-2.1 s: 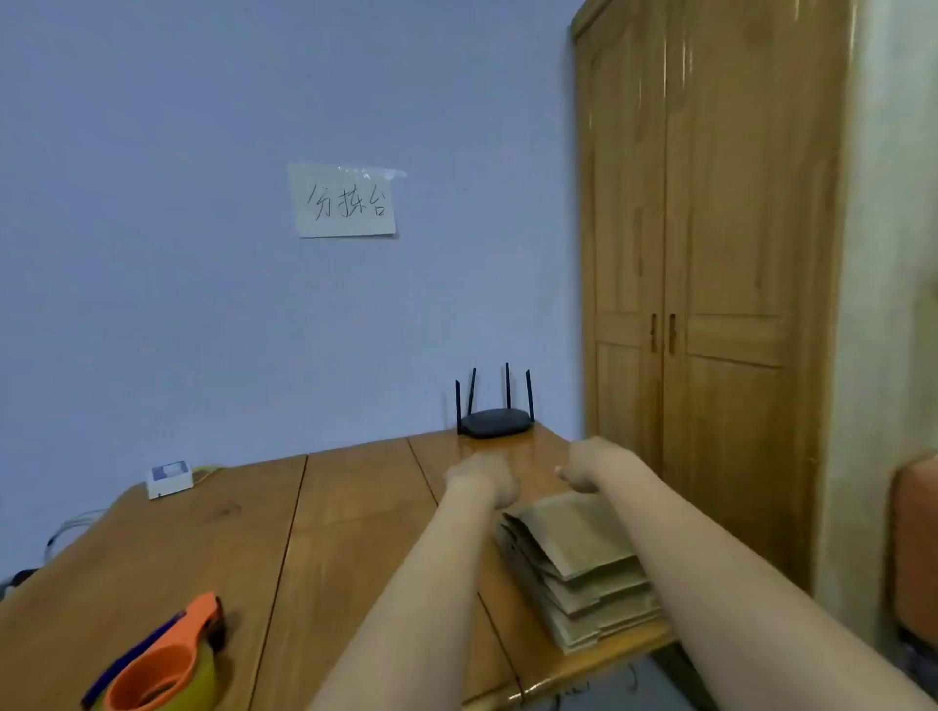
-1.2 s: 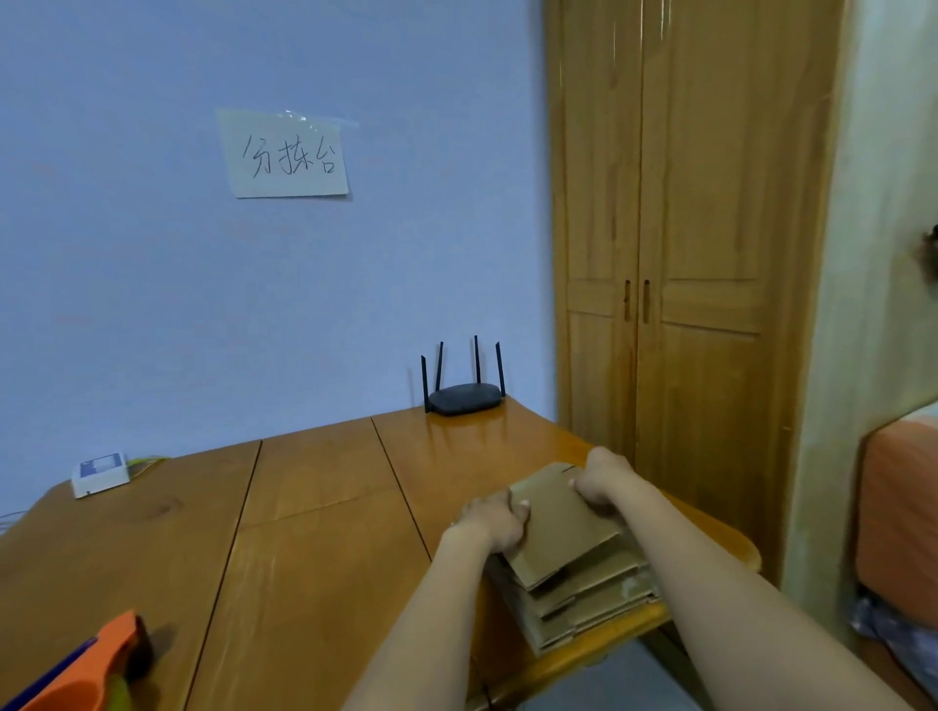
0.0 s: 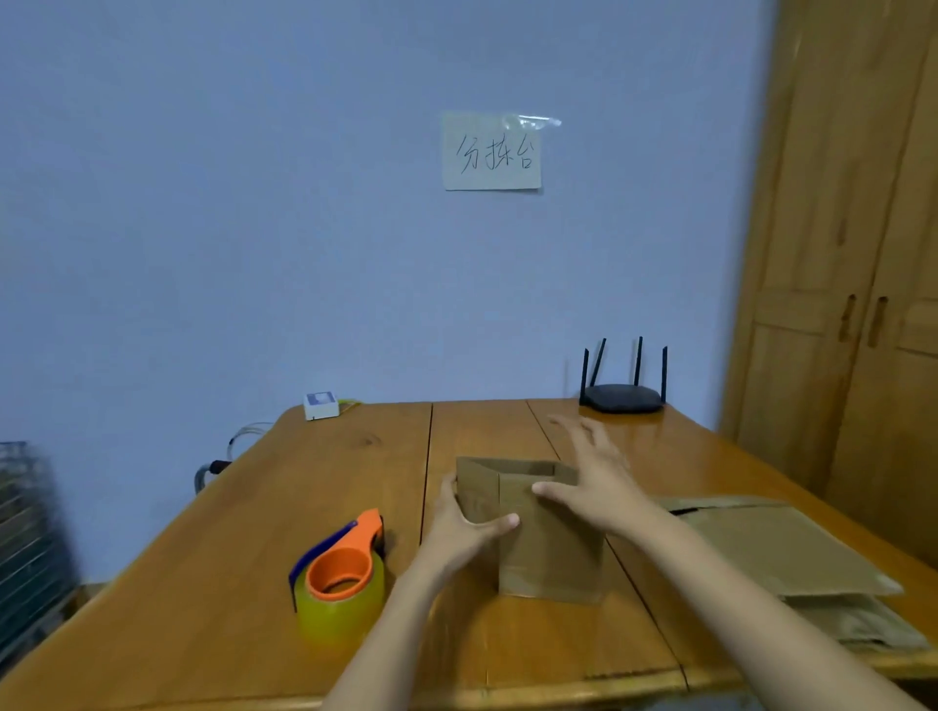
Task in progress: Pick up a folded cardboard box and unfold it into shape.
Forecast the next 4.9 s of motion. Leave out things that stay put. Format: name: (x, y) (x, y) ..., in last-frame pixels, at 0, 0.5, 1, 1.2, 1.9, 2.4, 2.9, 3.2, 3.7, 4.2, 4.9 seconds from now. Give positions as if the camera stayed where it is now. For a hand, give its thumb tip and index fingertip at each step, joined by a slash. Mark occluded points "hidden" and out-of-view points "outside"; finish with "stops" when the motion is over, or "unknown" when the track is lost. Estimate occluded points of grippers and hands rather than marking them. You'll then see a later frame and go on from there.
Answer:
small brown cardboard box: (533, 531) (535, 538) (525, 542) stops
left hand: (525, 517)/(464, 466) (536, 529)/(496, 478) (531, 543)/(488, 489) (529, 537)/(485, 489) (524, 537)/(481, 490) (466, 462)/(494, 477) (484, 481)/(499, 469) (491, 487)/(497, 469) (484, 480)/(497, 470) (480, 470)/(497, 471) (495, 481)/(465, 462)
right hand: (531, 481)/(549, 413) (534, 523)/(550, 482) (522, 548)/(527, 508) (522, 550)/(528, 510) (554, 487)/(539, 485) (565, 497)/(535, 494) (565, 502)/(531, 481) (562, 448)/(527, 480) (529, 469)/(541, 469) (528, 495)/(526, 481) (526, 499)/(523, 483)

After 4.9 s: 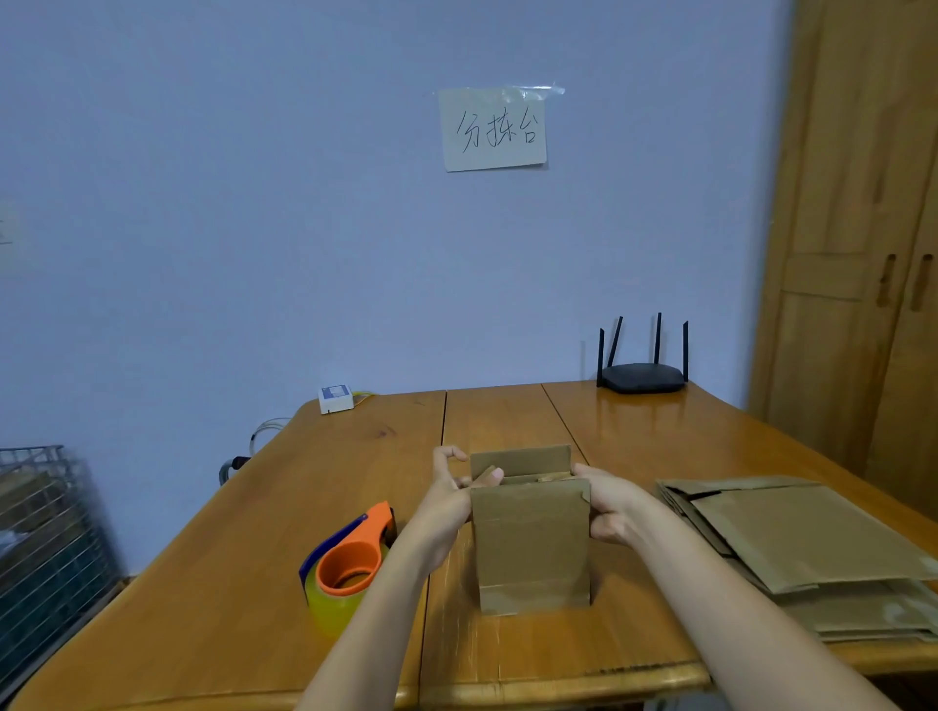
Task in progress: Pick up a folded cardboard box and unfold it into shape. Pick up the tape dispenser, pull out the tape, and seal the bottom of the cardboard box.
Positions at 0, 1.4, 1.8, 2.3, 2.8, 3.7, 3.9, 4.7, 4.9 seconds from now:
left hand: (502, 472)/(471, 453) (467, 461)/(493, 466) (509, 490)/(493, 462) (500, 477)/(493, 460) (498, 483)/(497, 479) (501, 476)/(491, 466) (491, 443)/(487, 443) (351, 567)/(338, 551) (345, 554)/(334, 543)
right hand: (536, 489)/(533, 472) (513, 470)/(518, 439) (512, 472)/(517, 439) (535, 483)/(525, 478) (532, 472)/(535, 454) (532, 475)/(554, 461) (509, 440)/(516, 404) (405, 536)/(402, 523) (391, 500)/(389, 483)

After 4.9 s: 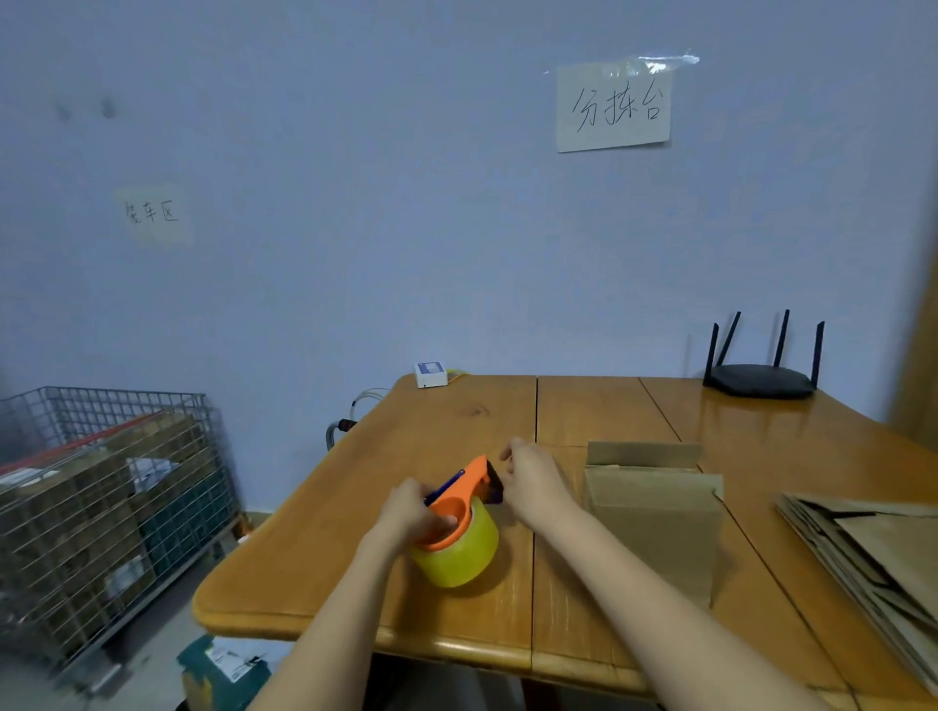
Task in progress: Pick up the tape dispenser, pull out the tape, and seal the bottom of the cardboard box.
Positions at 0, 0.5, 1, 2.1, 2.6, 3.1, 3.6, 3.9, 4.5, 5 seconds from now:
orange tape dispenser with yellowish tape roll: (457, 525) (461, 508) (471, 509) (490, 486) (470, 497) (445, 503) (433, 470) (424, 457) (445, 424) (504, 393)
left hand: (456, 518)/(444, 505) (458, 501)/(478, 494) (470, 494)/(487, 492) (476, 481)/(500, 481) (456, 487)/(482, 489) (437, 479)/(461, 482) (424, 445)/(436, 432) (414, 442)/(422, 430) (413, 404)/(444, 386) (475, 363)/(504, 359)
right hand: (505, 473)/(503, 456) (501, 453)/(525, 427) (522, 448)/(541, 446) (559, 422)/(568, 430) (628, 393)/(638, 402) (666, 396)/(676, 403) (668, 426)/(661, 425) (658, 447)/(645, 444) (675, 422)/(674, 420) (741, 423)/(735, 423)

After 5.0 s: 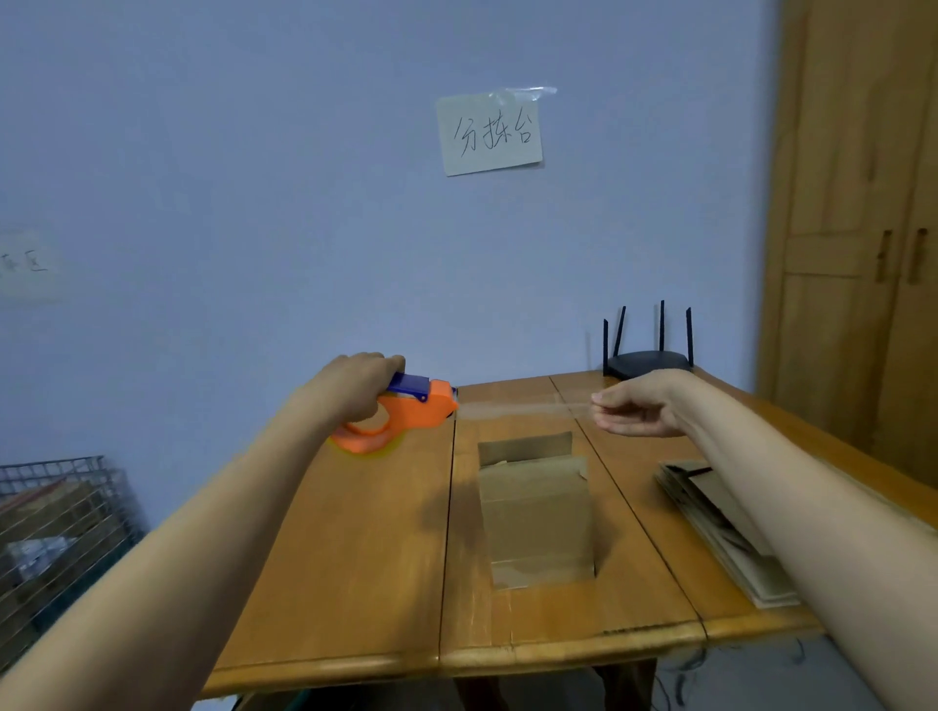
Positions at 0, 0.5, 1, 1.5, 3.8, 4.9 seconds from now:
small brown cardboard box: (536, 512) (536, 512) (536, 512) (536, 512) (524, 506) (515, 501)
orange tape dispenser with yellowish tape roll: (384, 413) (452, 379) (498, 370) (497, 374) (508, 378) (517, 380)
left hand: (361, 387)/(391, 379) (454, 343)/(471, 351) (504, 331)/(514, 344) (504, 340)/(513, 349) (510, 342)/(521, 348) (515, 341)/(536, 343)
right hand: (593, 409)/(592, 410) (627, 475)/(629, 478) (611, 510)/(611, 512) (600, 520)/(601, 523) (535, 504)/(571, 468) (494, 472)/(506, 431)

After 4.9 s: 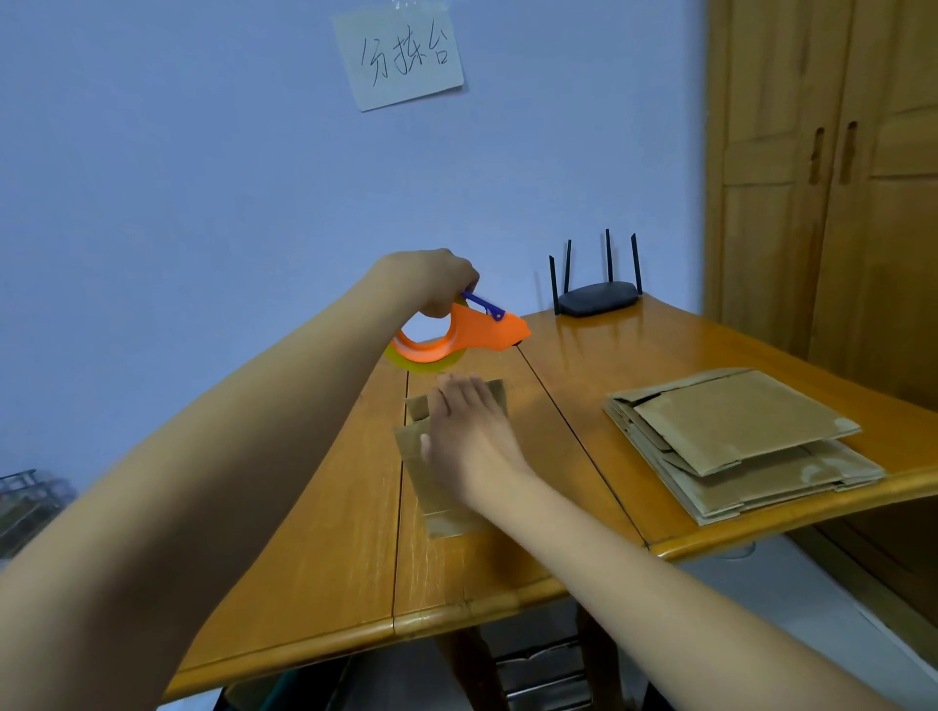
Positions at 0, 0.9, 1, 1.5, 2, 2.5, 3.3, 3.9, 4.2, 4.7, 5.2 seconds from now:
small brown cardboard box: (453, 460) (457, 468) (457, 469) (461, 472) (463, 472) (467, 470) (467, 470) stops
orange tape dispenser with yellowish tape roll: (446, 333) (444, 335) (439, 337) (399, 361) (381, 399) (380, 432) (385, 441) stops
left hand: (437, 290)/(461, 290) (434, 299)/(461, 294) (429, 300)/(456, 293) (389, 327)/(417, 317) (364, 370)/(394, 359) (359, 407)/(390, 393) (367, 429)/(391, 408) (365, 425)/(390, 406) (368, 428)/(392, 405) stops
right hand: (429, 433)/(439, 388) (421, 450)/(447, 382) (424, 457)/(453, 399) (448, 459)/(460, 426) (442, 455)/(459, 431) (442, 459)/(460, 431) (435, 452)/(451, 414) (445, 459)/(468, 405) (448, 458)/(491, 398) (447, 461)/(494, 400) (424, 476)/(453, 400)

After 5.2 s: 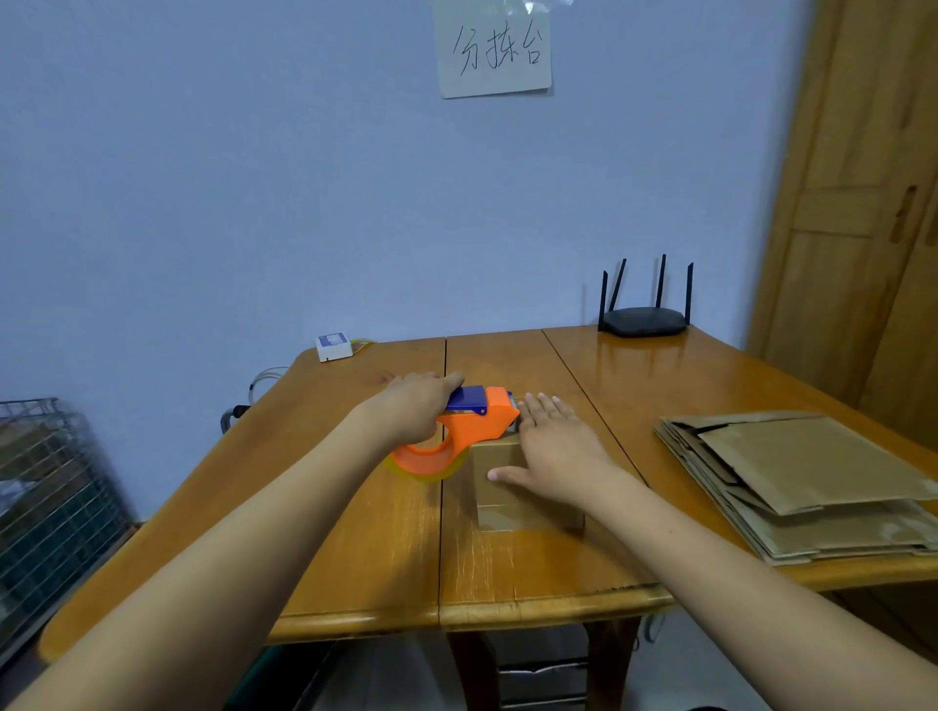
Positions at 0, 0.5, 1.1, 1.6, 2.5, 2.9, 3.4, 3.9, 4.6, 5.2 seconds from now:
orange tape dispenser with yellowish tape roll: (450, 430) (447, 427) (442, 427) (400, 444) (417, 463) (407, 461) (387, 476) (396, 478) stops
left hand: (432, 413)/(460, 391) (431, 412)/(458, 390) (425, 415)/(448, 390) (380, 432)/(406, 412) (402, 457)/(419, 435) (393, 458)/(410, 431) (367, 474)/(385, 451) (384, 468)/(408, 439) (389, 472)/(404, 444) (387, 485)/(403, 452)
right hand: (484, 467)/(519, 396) (486, 467)/(515, 408) (487, 467)/(512, 397) (485, 468)/(501, 393) (462, 474)/(474, 397) (464, 470)/(477, 397) (464, 469)/(475, 398) (464, 469)/(475, 398) (469, 485)/(472, 400) (481, 473)/(489, 391)

